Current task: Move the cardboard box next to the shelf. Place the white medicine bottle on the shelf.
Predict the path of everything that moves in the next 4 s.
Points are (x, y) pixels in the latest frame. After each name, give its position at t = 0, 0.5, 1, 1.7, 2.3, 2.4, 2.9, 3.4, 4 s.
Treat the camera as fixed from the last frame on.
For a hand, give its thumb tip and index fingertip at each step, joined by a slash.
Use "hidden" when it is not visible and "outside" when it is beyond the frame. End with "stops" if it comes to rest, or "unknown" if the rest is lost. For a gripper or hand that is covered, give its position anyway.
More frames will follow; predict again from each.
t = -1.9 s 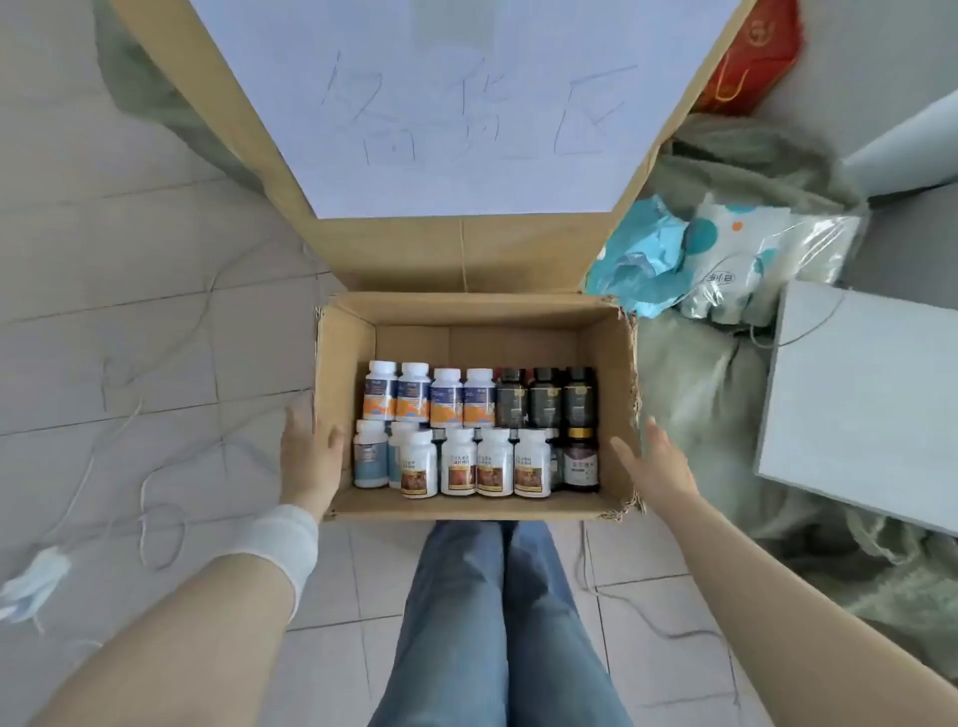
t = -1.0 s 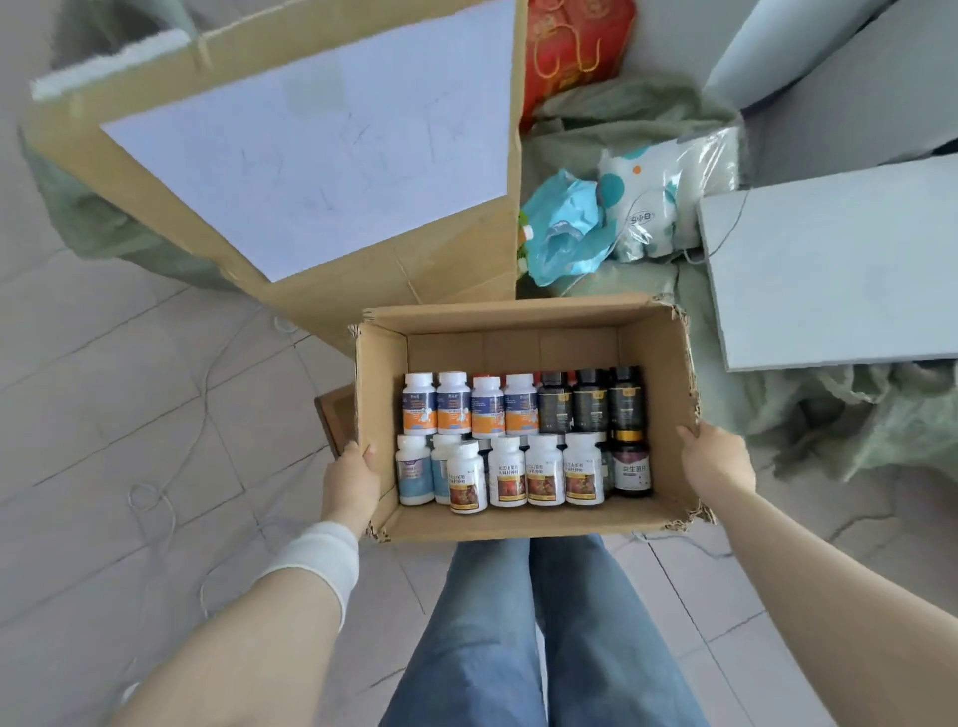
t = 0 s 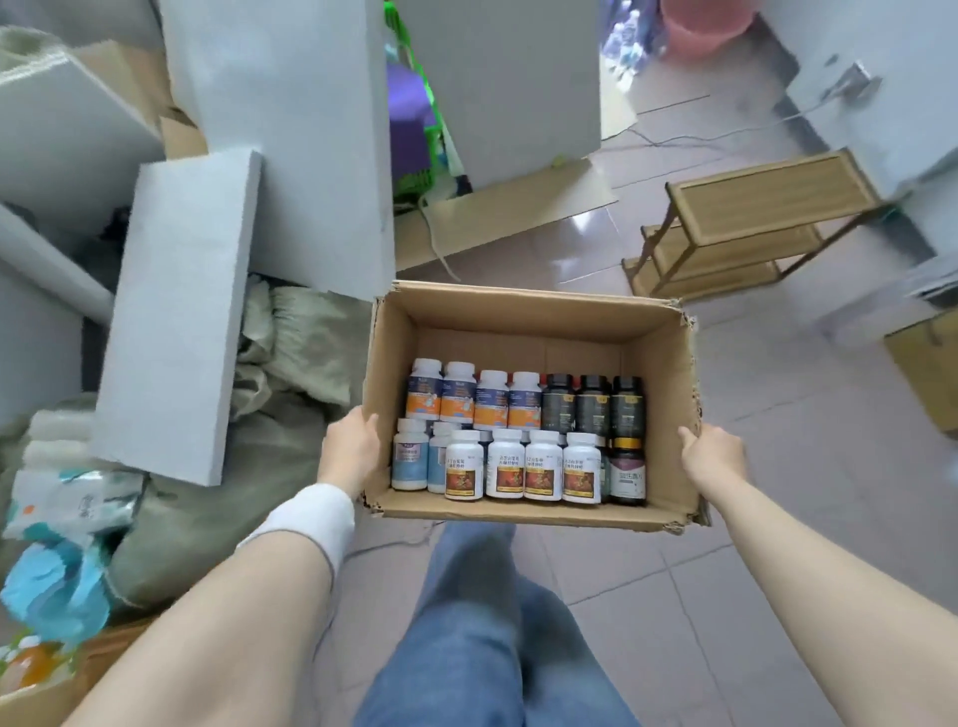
open cardboard box: (531, 408) (768, 302) (906, 222) (840, 158) (797, 164) (794, 167) stops
white bottle with brown label: (543, 466) (774, 338) (949, 241) (886, 156) (846, 162) (845, 164) (855, 148) (840, 171) outside
white bottle with brown label: (582, 469) (812, 354) outside (911, 157) (865, 160) (864, 163) (870, 150) (849, 183) outside
white bottle with brown label: (464, 465) (692, 313) (866, 232) (827, 169) (800, 177) stops
white bottle with brown label: (504, 465) (732, 327) (904, 238) (855, 164) (822, 170) stops
bottle with orange and blue label: (491, 400) (727, 282) (868, 209) (807, 157) (774, 170) stops
bottle with orange and blue label: (525, 402) (757, 296) (893, 220) (827, 160) (788, 171) (785, 174) stops
bottle with orange and blue label: (424, 390) (670, 249) (812, 187) (761, 154) (734, 173) stops
bottle with orange and blue label: (458, 393) (700, 264) (843, 195) (786, 153) (756, 168) stops
black medicine bottle: (558, 405) (802, 297) (953, 209) (870, 135) (825, 145) (823, 148) (821, 148) (821, 148) hidden
black medicine bottle: (593, 406) (836, 311) outside (889, 140) (838, 149) (835, 151) (841, 143) (841, 143) hidden
left hand: (369, 413)/(368, 421) (634, 236)/(627, 255) (788, 178)/(780, 198) (760, 146)/(750, 163) (740, 163)/(734, 179) (738, 164)/(730, 180) (816, 143)/(800, 133) (838, 164)/(813, 174) outside
right hand: (687, 426)/(695, 436) (947, 356)/(941, 382) outside outside (910, 125)/(912, 140) (907, 127)/(910, 142) (892, 141)/(893, 128) (846, 187)/(849, 192) outside

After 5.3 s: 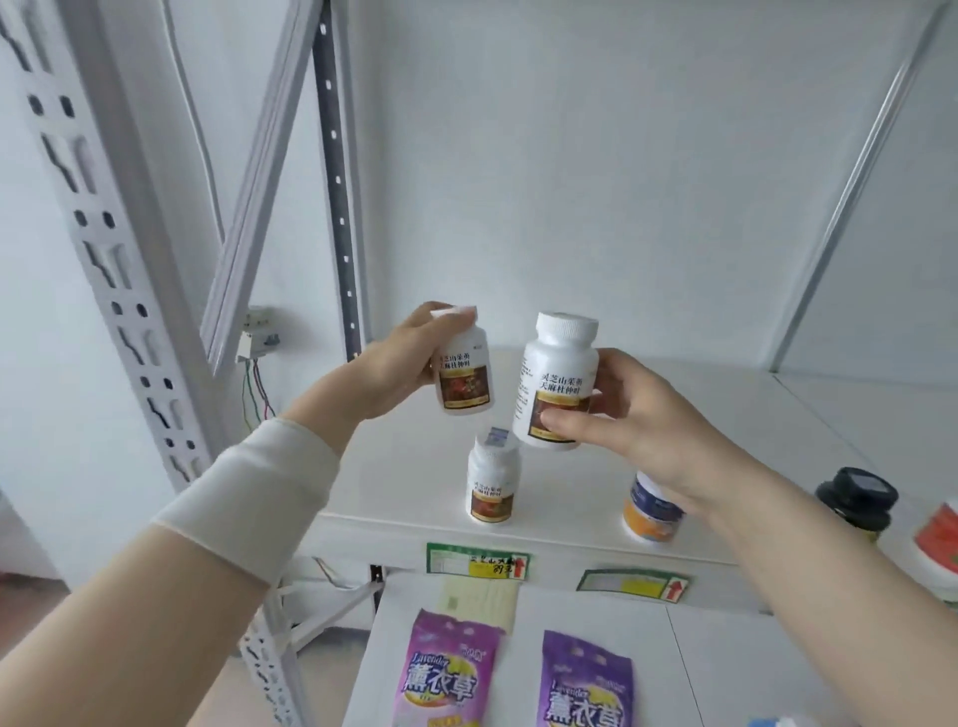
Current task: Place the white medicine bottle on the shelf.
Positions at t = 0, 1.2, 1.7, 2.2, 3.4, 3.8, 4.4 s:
white bottle with brown label: (461, 361) (500, 320) stops
white bottle with brown label: (557, 381) (493, 355) stops
left hand: (477, 312)/(475, 324) (507, 324)/(506, 314) (475, 291)/(468, 270) (314, 388)/(316, 343) outside outside outside
right hand: (534, 418)/(547, 369) (479, 371)/(499, 346) (491, 342)/(515, 308) (406, 412)/(414, 344) outside outside outside

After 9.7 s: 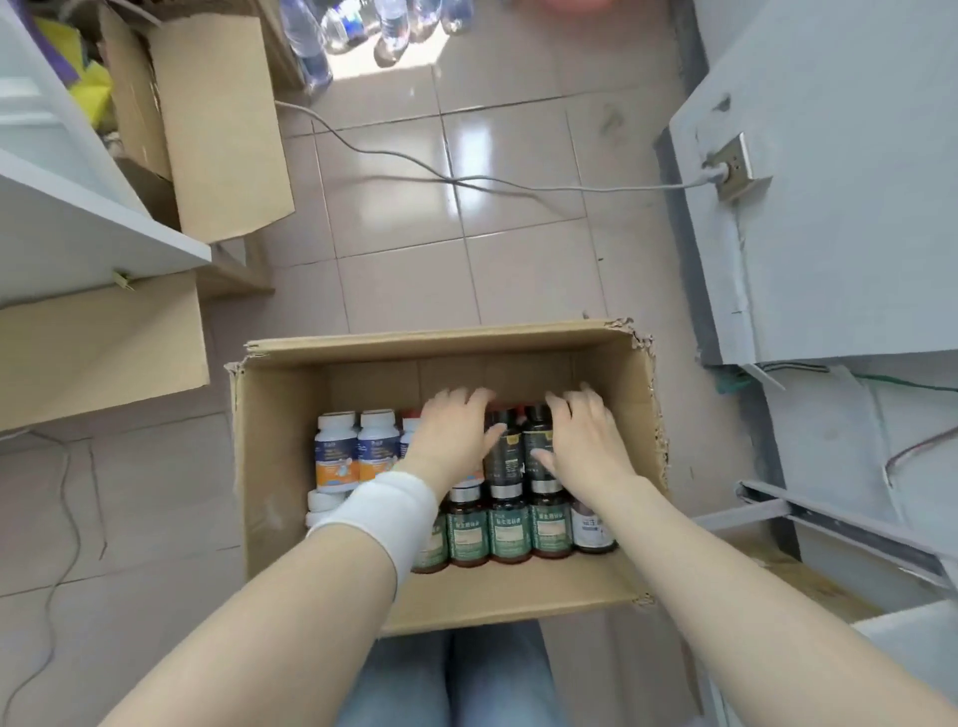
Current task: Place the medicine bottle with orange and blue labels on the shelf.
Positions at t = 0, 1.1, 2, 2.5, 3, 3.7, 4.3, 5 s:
bottle with orange and blue label: (415, 432) (421, 453) (470, 371) (470, 380) (452, 587) hidden hidden hidden
bottle with orange and blue label: (460, 452) (460, 447) (501, 446) (533, 466) outside hidden hidden hidden
left hand: (502, 416)/(489, 384) (423, 430)/(404, 411) (458, 385)/(445, 348) (463, 391)/(447, 356) (429, 600)/(457, 600) unknown
right hand: (531, 441)/(551, 383) (438, 454)/(448, 403) (481, 443)/(515, 393) (520, 445)/(555, 405) (564, 705)/(539, 651) unknown

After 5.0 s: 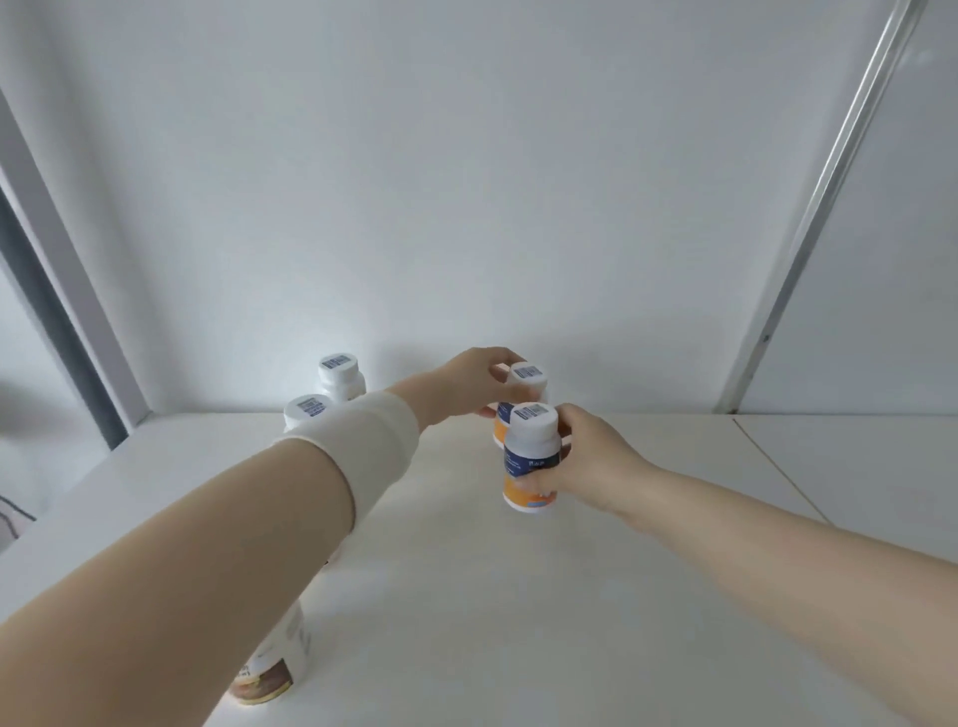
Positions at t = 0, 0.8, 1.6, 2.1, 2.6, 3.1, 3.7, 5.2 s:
bottle with orange and blue label: (531, 457) (517, 442) (518, 409) stops
left hand: (535, 392)/(532, 377) (519, 394)/(504, 363) outside unknown
right hand: (511, 482)/(525, 428) (501, 470)/(523, 418) outside unknown

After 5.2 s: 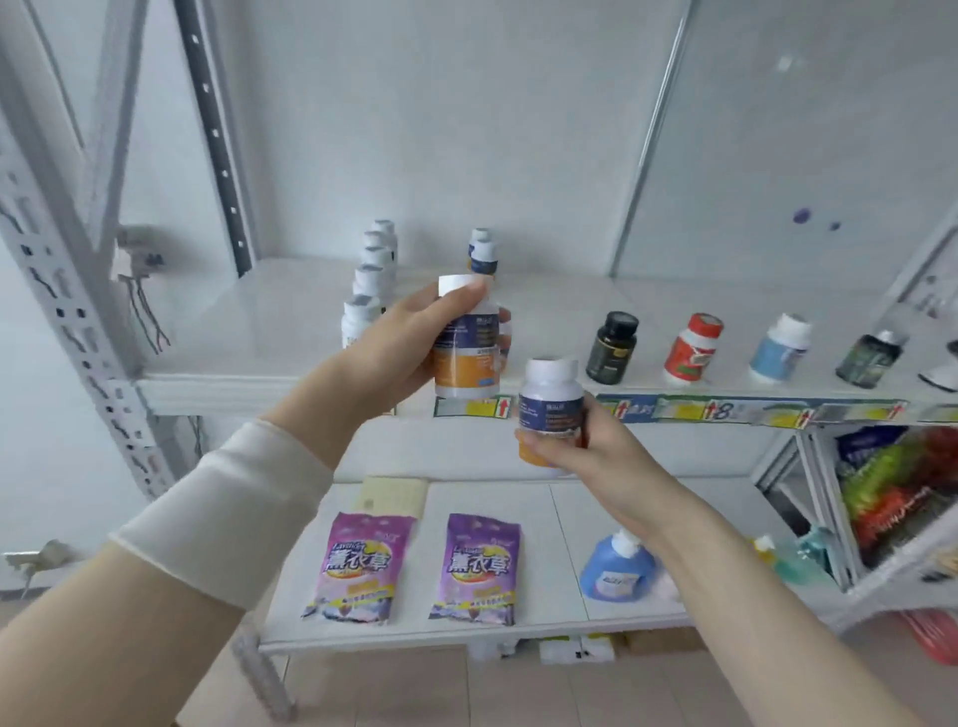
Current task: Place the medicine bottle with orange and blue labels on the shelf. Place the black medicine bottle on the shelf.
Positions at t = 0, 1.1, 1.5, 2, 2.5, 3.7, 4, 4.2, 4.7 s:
bottle with orange and blue label: (467, 336) (486, 264) (484, 273) (482, 268) hidden hidden hidden hidden hidden
bottle with orange and blue label: (551, 414) (493, 296) (485, 306) (484, 305) hidden hidden hidden hidden hidden
left hand: (480, 285)/(502, 301) (496, 266)/(501, 253) (485, 280)/(494, 265) (483, 258)/(480, 238) (379, 268)/(381, 243) outside outside outside outside
right hand: (518, 440)/(523, 400) (479, 311)/(490, 287) (471, 322)/(484, 294) (487, 295)/(505, 275) (449, 283)/(458, 248) outside outside outside outside

